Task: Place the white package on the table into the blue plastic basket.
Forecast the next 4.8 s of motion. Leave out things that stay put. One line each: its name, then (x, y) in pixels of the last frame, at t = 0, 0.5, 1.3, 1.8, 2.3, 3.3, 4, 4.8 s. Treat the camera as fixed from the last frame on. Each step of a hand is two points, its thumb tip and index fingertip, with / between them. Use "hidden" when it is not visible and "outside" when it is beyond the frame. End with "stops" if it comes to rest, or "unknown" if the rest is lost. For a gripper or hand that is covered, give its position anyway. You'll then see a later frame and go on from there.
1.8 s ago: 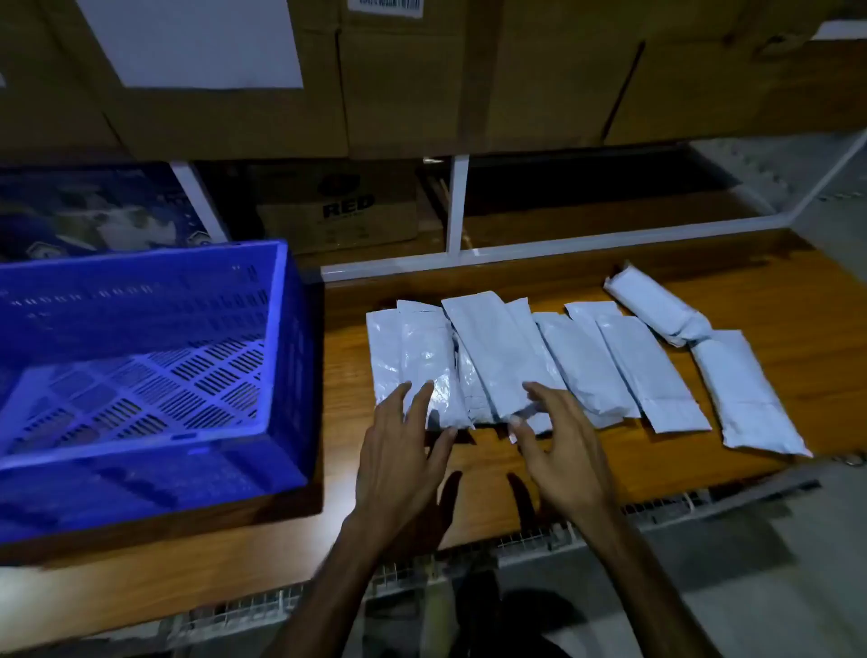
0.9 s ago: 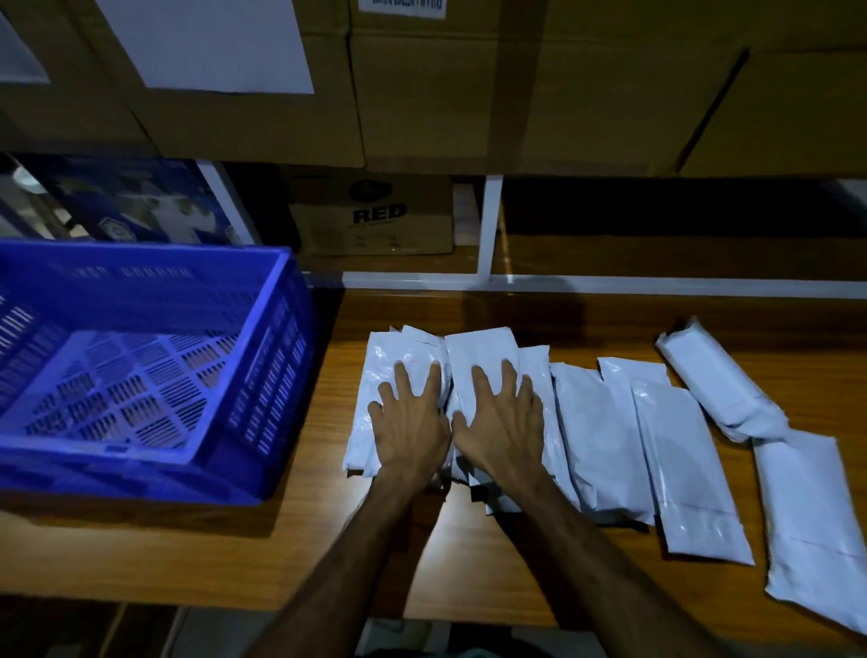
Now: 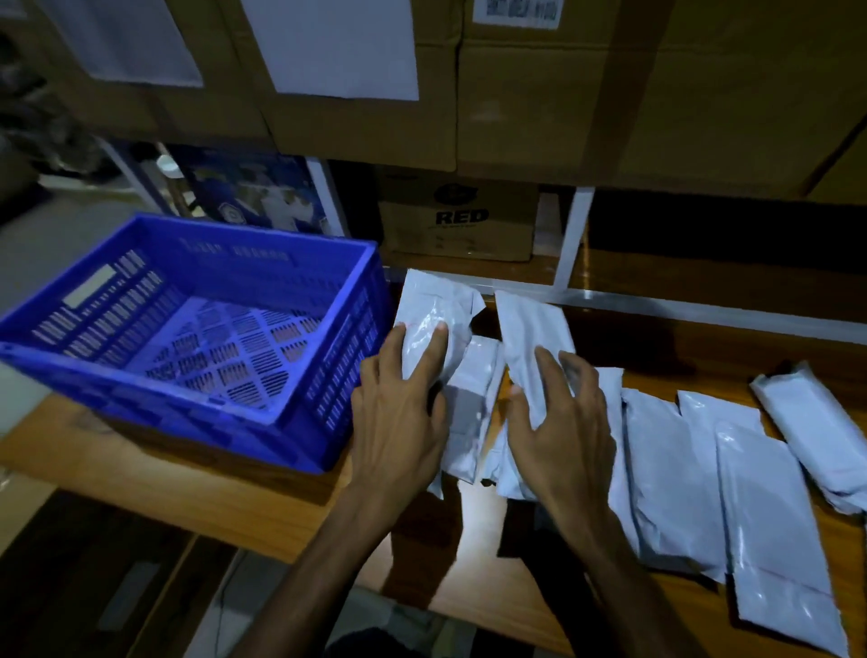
glossy white package: (423, 369) (246, 340) (128, 296) (174, 326) stops
flat white package: (536, 387) (353, 345) (213, 323) (223, 340) stops
flat white package: (463, 407) (463, 407) (463, 407) (463, 407) (463, 407) (463, 407) (463, 407) (447, 398)
left hand: (438, 389)/(436, 324) (253, 348)/(240, 280) (136, 299)/(153, 264) (171, 334)/(191, 294) (186, 331)/(196, 311) (205, 494)/(240, 465) (441, 449)/(450, 414) (485, 411)/(460, 359)
right hand: (512, 387)/(541, 351) (322, 338)/(360, 278) (173, 306)/(213, 285) (188, 334)/(228, 314) (196, 336)/(245, 313) (248, 476)/(262, 455) (513, 463)/(525, 445) (490, 413)/(526, 376)

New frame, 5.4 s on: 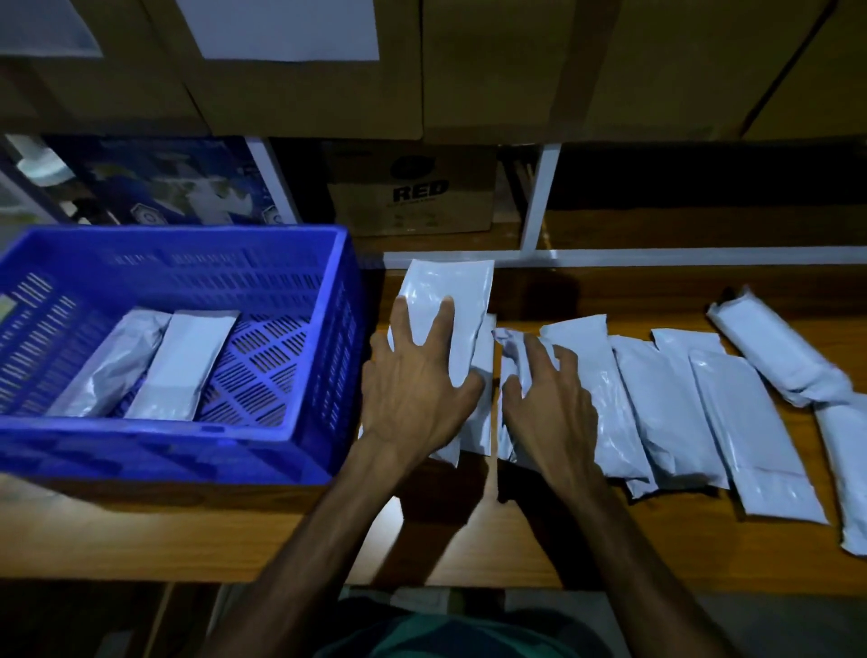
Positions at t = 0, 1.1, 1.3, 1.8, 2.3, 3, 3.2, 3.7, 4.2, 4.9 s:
flat white package: (431, 355) (200, 342) (218, 348) (244, 361) (260, 365) (244, 361) stops
small crumpled white package: (522, 393) (254, 352) (276, 359) (297, 373) (304, 374) (287, 367) stops
flat white package: (481, 387) (481, 387) (481, 387) (481, 387) (481, 387) (481, 387) (481, 387) (481, 387) (481, 387) (454, 375)
flat white package: (600, 393) (600, 393) (600, 393) (600, 393) (600, 393) (600, 393) (600, 393) (600, 393) (600, 393) (573, 394)
left hand: (480, 366)/(443, 294) (231, 342)/(217, 300) (251, 350)/(234, 310) (275, 366)/(256, 318) (282, 372)/(264, 344) (117, 388)/(148, 338) (116, 449)/(156, 405) (355, 521)/(379, 472) (489, 409)/(474, 367) (490, 379)/(465, 336)
right hand: (508, 368)/(531, 332) (229, 323)/(256, 303) (252, 336)/(279, 322) (274, 354)/(299, 335) (285, 366)/(308, 336) (148, 336)/(174, 316) (231, 419)/(239, 394) (466, 492)/(478, 477) (572, 419)/(596, 393) (538, 403)/(571, 360)

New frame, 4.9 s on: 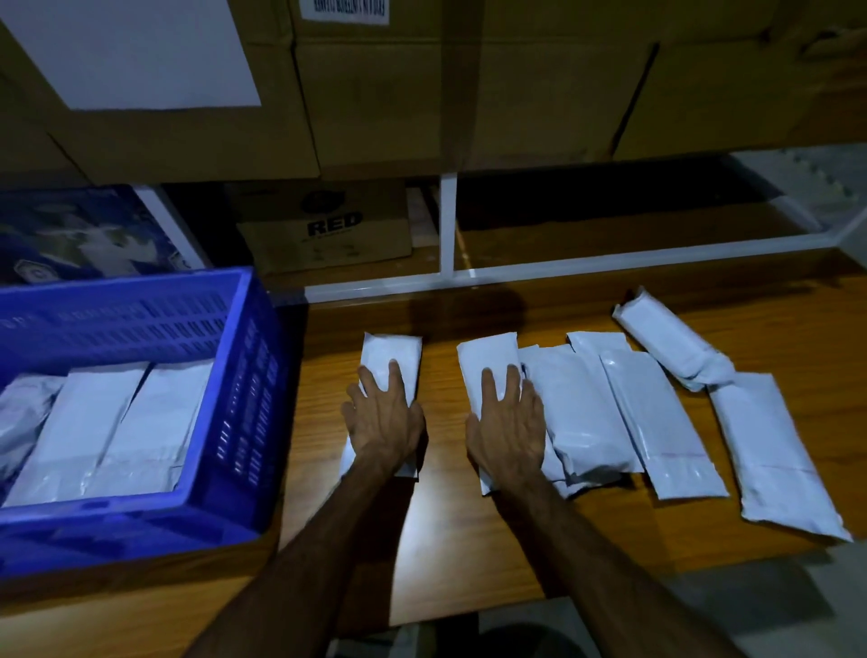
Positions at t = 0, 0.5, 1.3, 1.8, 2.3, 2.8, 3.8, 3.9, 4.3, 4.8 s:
flat white package: (385, 403) (378, 405) (57, 439) outside outside outside outside stops
flat white package: (499, 407) (499, 404) (241, 406) outside (29, 430) (64, 429) (53, 431) stops
left hand: (417, 403)/(389, 364) (414, 402)/(383, 362) (81, 420)/(54, 344) outside outside (2, 437)/outside outside outside (185, 609)/(228, 571) (497, 528)/(506, 487)
right hand: (466, 421)/(493, 375) (480, 408)/(490, 371) (208, 394)/(247, 323) outside outside/(51, 389) (12, 440)/(73, 397) outside outside/(22, 534) (298, 599)/(320, 570) (582, 489)/(584, 475)

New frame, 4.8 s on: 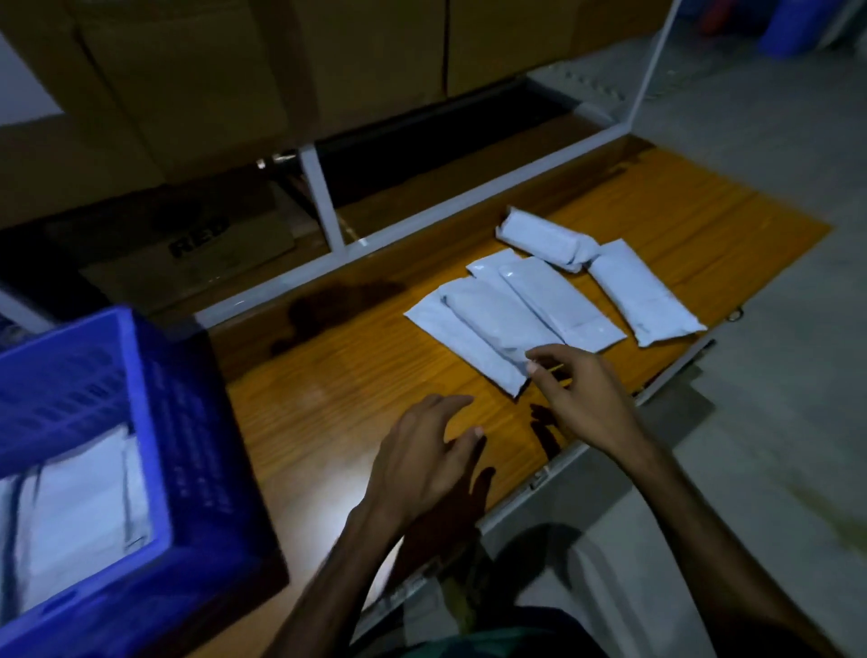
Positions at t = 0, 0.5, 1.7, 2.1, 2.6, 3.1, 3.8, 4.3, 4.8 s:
flat white package: (463, 342) (463, 342) (469, 340) (442, 342) (299, 359) outside (26, 526) (74, 505) (20, 538)
puffy white package: (499, 320) (499, 320) (529, 292) (518, 289) (408, 313) (91, 412) (102, 474) (117, 465) (103, 475)
left hand: (479, 425)/(473, 394) (484, 375)/(470, 359) (516, 342)/(472, 315) (486, 351)/(453, 329) (355, 363)/(289, 329) outside (59, 514)/(43, 495) (110, 507)/(83, 475) (47, 538)/(26, 485)
right hand: (530, 365)/(527, 356) (486, 333)/(490, 296) (527, 304)/(534, 267) (510, 303)/(524, 264) (402, 341)/(414, 275) (66, 455)/(100, 340) (53, 497)/(98, 436) (54, 510)/(109, 430) (41, 526)/(110, 465)

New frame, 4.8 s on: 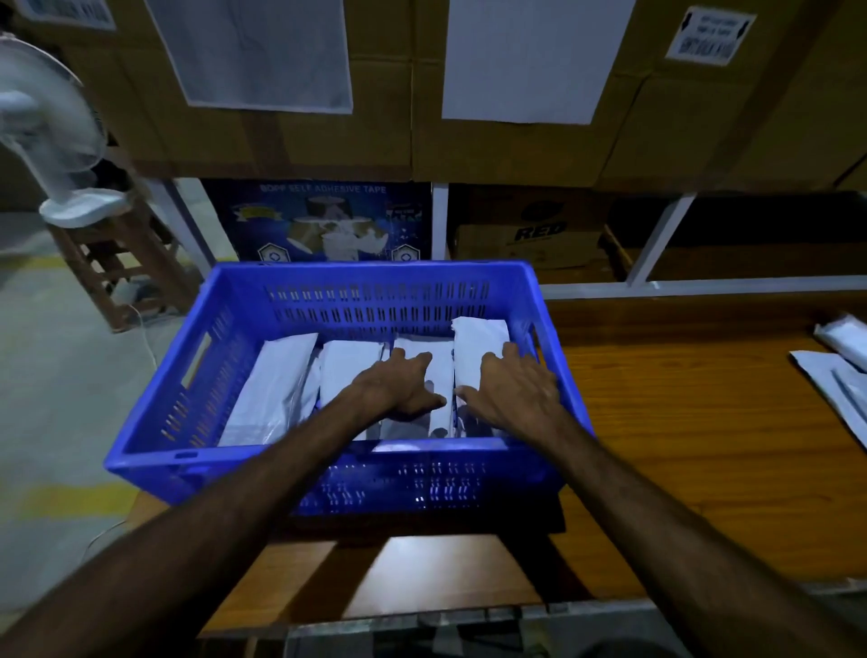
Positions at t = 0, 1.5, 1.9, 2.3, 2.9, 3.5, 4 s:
glossy white package: outside outside outside outside outside outside (751, 397)
left hand: (444, 397)/(424, 355) outside outside outside outside outside (817, 415)/(753, 365)
right hand: (456, 387)/(491, 369) outside outside outside outside outside outside

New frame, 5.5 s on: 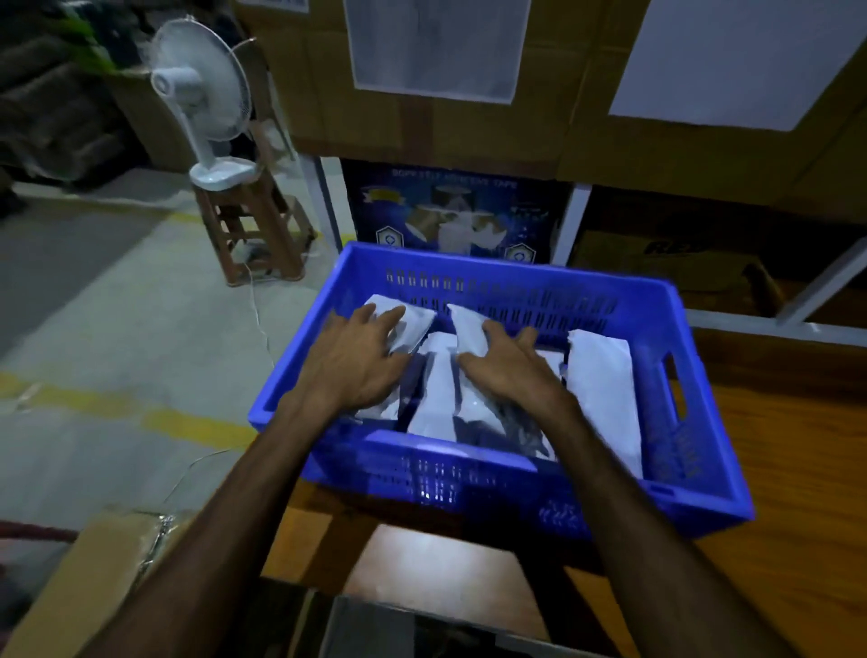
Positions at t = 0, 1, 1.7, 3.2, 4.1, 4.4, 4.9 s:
puffy white package: (482, 369) (440, 375) (440, 375) hidden hidden hidden hidden
left hand: (405, 351)/(395, 310) (397, 386)/(381, 349) (419, 566)/(435, 515) outside outside outside outside
right hand: (460, 352)/(486, 321) (435, 374)/(468, 341) (571, 567)/(566, 544) outside outside outside outside

